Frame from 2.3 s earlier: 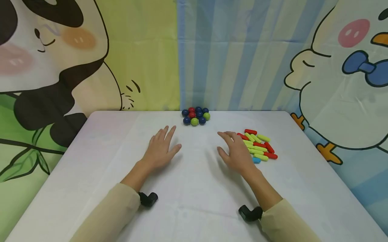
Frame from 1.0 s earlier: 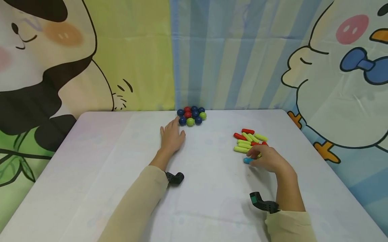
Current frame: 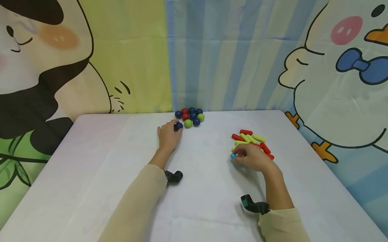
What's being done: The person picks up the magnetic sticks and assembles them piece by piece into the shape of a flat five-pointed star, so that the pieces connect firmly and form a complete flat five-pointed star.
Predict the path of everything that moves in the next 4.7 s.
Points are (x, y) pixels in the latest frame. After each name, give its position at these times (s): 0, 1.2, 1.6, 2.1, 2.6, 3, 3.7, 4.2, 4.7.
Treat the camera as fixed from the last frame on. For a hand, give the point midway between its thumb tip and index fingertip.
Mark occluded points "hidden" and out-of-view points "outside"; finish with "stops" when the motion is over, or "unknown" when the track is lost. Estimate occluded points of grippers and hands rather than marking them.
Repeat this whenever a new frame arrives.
dark blue magnetic ball: (178, 126) (179, 146) (183, 155) (183, 155) (183, 155) (187, 159) stops
light blue magnetic stick: (235, 156) (213, 149) (207, 149) (197, 155) (195, 155) (196, 152) (189, 147) (185, 146) (185, 146)
left hand: (178, 125) (179, 147) (184, 154) (184, 155) (184, 155) (187, 159) stops
right hand: (232, 159) (211, 150) (204, 150) (193, 155) (194, 156) (195, 152) (190, 146) (204, 144) (223, 140)

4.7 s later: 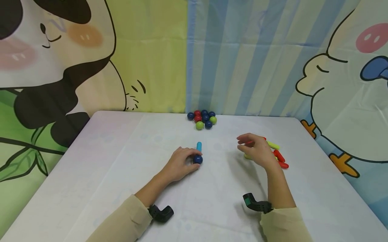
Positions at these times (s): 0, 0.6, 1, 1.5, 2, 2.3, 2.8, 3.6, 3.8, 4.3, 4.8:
yellow-green magnetic stick: (249, 157) (249, 157) (251, 158) (251, 156) (246, 148) (238, 147) (218, 152) (210, 158) stops
right hand: (237, 144) (249, 155) (250, 160) (250, 159) (244, 151) (237, 149) (216, 153) (210, 158) (213, 157) (213, 158) (215, 139)

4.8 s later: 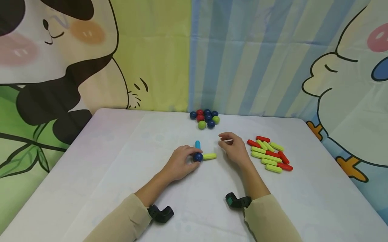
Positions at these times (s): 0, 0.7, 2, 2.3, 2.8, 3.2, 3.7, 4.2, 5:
dark blue magnetic ball: (198, 157) (194, 153) stops
light blue magnetic stick: (198, 146) (193, 142) stops
dark blue magnetic ball: (211, 124) (211, 124) (214, 127) (218, 130) (220, 138) (216, 146) (216, 149) stops
left hand: (200, 159) (195, 153) (195, 153) (195, 154) (194, 153) stops
right hand: (218, 139) (210, 126) (213, 127) (217, 130) (218, 139) (213, 144) (213, 148) (212, 151) (223, 141)

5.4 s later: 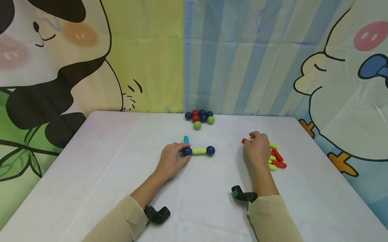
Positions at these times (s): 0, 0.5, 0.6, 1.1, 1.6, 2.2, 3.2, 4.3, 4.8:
dark blue magnetic ball: (188, 152) (187, 152) (187, 152) (187, 152) (187, 152) (187, 152) (182, 150) stops
yellow-green magnetic stick: (199, 152) (199, 152) (199, 152) (199, 152) (199, 152) (199, 152) (195, 155) (190, 159) (190, 160)
dark blue magnetic ball: (210, 151) (210, 151) (210, 151) (210, 151) (210, 151) (210, 151) (207, 158) (199, 167) (197, 168)
red magnetic stick: (245, 141) (245, 141) (245, 140) (238, 134) (230, 136) (219, 140) (215, 151) (209, 161) (208, 163)
right hand: (248, 138) (247, 143) (246, 142) (237, 136) (229, 132) (219, 137) (215, 146) (211, 155) (207, 132)

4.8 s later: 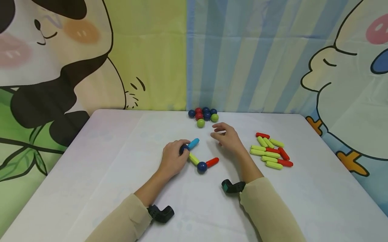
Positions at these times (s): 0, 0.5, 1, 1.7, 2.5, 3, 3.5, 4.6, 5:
green magnetic ball: (201, 123) (201, 123) (203, 127) (208, 124) (207, 131) (205, 134) (202, 136) stops
right hand: (211, 131) (199, 125) (202, 127) (208, 124) (206, 131) (203, 133) (203, 135) (203, 136) (210, 128)

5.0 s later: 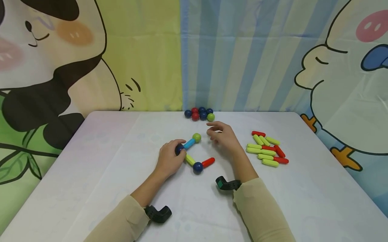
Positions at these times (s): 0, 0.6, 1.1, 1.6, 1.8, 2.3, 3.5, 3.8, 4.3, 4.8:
dark blue magnetic ball: (179, 149) (182, 161) (184, 168) stops
light blue magnetic stick: (189, 144) (189, 150) (187, 155) stops
yellow-green magnetic stick: (190, 160) (192, 166) (194, 171) stops
dark blue magnetic ball: (198, 167) (204, 173) (207, 175) stops
green magnetic ball: (196, 138) (194, 142) (191, 145) stops
red magnetic stick: (258, 134) (258, 134) (258, 134) (256, 132) (255, 132) (259, 130) (234, 122) (223, 127) (212, 136) (206, 142)
right hand: (206, 128) (232, 120) (258, 126) (257, 131) (257, 131) (259, 129) (234, 121) (223, 126) (211, 135) (205, 141)

